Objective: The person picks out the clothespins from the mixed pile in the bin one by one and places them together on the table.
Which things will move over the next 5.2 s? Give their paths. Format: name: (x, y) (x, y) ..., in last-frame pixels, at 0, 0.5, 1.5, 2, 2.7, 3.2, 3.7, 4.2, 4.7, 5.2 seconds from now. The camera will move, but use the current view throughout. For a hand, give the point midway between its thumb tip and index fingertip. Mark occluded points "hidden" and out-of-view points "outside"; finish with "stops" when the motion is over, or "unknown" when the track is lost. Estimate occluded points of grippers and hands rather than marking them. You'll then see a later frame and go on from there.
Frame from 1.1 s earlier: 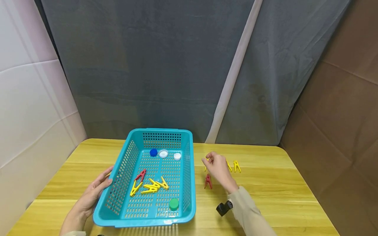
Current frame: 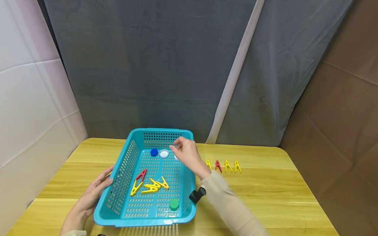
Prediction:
yellow clothespin: (155, 184) (155, 184) (155, 184) (155, 184) (155, 184) (154, 183) (154, 183) (152, 179) (151, 177) (150, 168)
right hand: (164, 146) (150, 149) (142, 163) (142, 172) (144, 181) (148, 175) (146, 178) (147, 175) (149, 173) (150, 169)

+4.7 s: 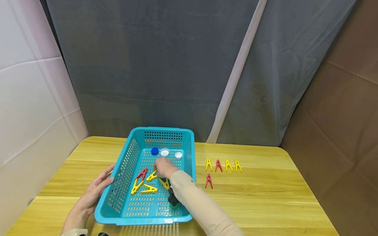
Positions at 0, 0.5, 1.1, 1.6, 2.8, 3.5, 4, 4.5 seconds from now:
yellow clothespin: (152, 176) (151, 167) (160, 155) (170, 151) (210, 154) (221, 164) (221, 172) (220, 176)
right hand: (150, 172) (151, 168) (156, 159) (164, 156) (202, 159) (213, 169) (214, 177) (212, 181)

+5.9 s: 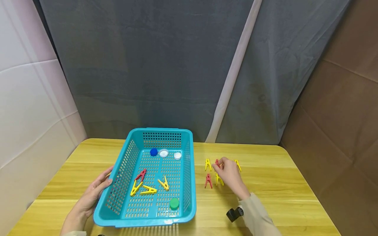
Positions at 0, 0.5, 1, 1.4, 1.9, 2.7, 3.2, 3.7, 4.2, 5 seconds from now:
right hand: (207, 165) (190, 151) (177, 148) (169, 148) (159, 150) (150, 160) (150, 167) (153, 175) (153, 179) (152, 171)

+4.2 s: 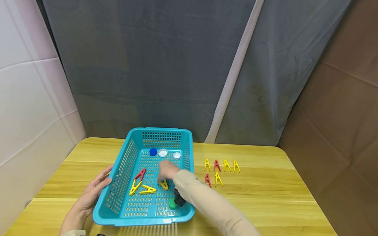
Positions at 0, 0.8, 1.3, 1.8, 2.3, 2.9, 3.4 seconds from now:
yellow clothespin: (164, 184) (157, 181) (156, 182) (153, 180) (151, 175) (153, 161) (158, 154)
right hand: (152, 178) (151, 171) (147, 175) (148, 177) (150, 175) (149, 164) (152, 159)

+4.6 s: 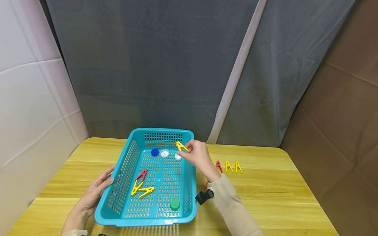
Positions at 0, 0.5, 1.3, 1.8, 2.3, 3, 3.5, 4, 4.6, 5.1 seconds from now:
yellow clothespin: (182, 147) (197, 147) (218, 149) (226, 156) (231, 165) (232, 176) (231, 178) (231, 180) stops
right hand: (174, 151) (188, 151) (208, 153) (216, 160) (222, 168) (223, 179) (222, 182) (221, 184) (219, 169) (209, 159)

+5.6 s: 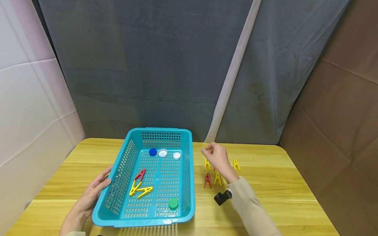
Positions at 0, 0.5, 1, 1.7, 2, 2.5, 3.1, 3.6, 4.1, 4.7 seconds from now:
right hand: (195, 150) (182, 146) (169, 145) (153, 150) (145, 154) (137, 159) (131, 167) (127, 174) (130, 179) (130, 182)

